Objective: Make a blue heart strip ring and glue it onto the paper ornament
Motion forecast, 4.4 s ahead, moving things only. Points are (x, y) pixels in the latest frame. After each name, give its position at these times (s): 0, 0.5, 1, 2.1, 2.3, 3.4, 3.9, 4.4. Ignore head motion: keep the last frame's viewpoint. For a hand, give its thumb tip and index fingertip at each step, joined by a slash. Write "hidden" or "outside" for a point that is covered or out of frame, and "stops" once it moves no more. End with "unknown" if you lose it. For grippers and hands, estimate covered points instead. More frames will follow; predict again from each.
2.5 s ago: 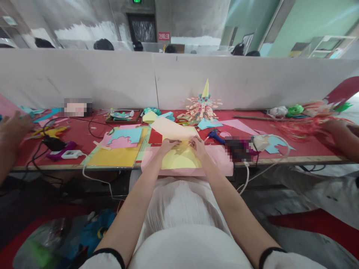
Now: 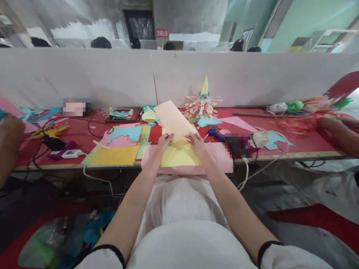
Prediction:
peach paper sheet: (174, 123) (176, 128) (179, 130) (182, 129) (178, 132) stops
left hand: (172, 132)/(172, 136) (170, 131)/(170, 131) (166, 128)/(171, 129) (178, 141)/(181, 141) (180, 141)/(182, 141) (181, 142)/(186, 138) (181, 142)/(185, 137) (176, 141)/(178, 137)
right hand: (190, 133)/(192, 135) (193, 139)/(189, 136) (190, 138)/(189, 133) (193, 140)/(189, 137) (193, 140)/(190, 135) (189, 140)/(186, 137) (188, 139)/(186, 137) (183, 143)/(180, 141)

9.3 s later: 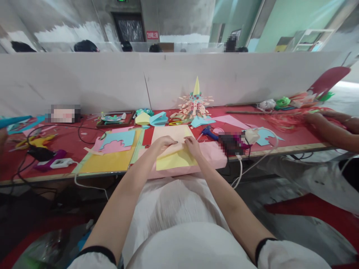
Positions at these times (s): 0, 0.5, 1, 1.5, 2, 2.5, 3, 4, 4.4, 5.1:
peach paper sheet: (171, 134) (166, 134) (163, 134) (163, 134) (163, 132) (159, 138) (157, 138) (158, 139) (157, 140) (155, 138)
left hand: (178, 144)/(174, 146) (177, 144)/(173, 145) (176, 143)/(174, 144) (177, 149)/(180, 144) (175, 140)/(176, 141) (178, 145)/(176, 146) (176, 144)/(174, 143) (179, 146)/(179, 143) (181, 145)/(181, 145) (180, 144)/(183, 142)
right hand: (186, 139)/(183, 139) (183, 142)/(180, 142) (177, 149)/(176, 145) (179, 146)/(178, 142) (184, 143)/(182, 138) (189, 146)/(184, 139) (182, 143)/(180, 142) (183, 143)/(181, 143) (190, 139)/(187, 139) (186, 142)/(183, 141)

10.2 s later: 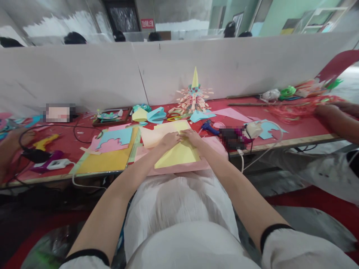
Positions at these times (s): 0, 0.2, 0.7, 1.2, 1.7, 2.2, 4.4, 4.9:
peach paper sheet: (153, 137) (153, 137) (153, 135) (154, 134) (155, 133) (156, 131) (157, 129) (157, 129)

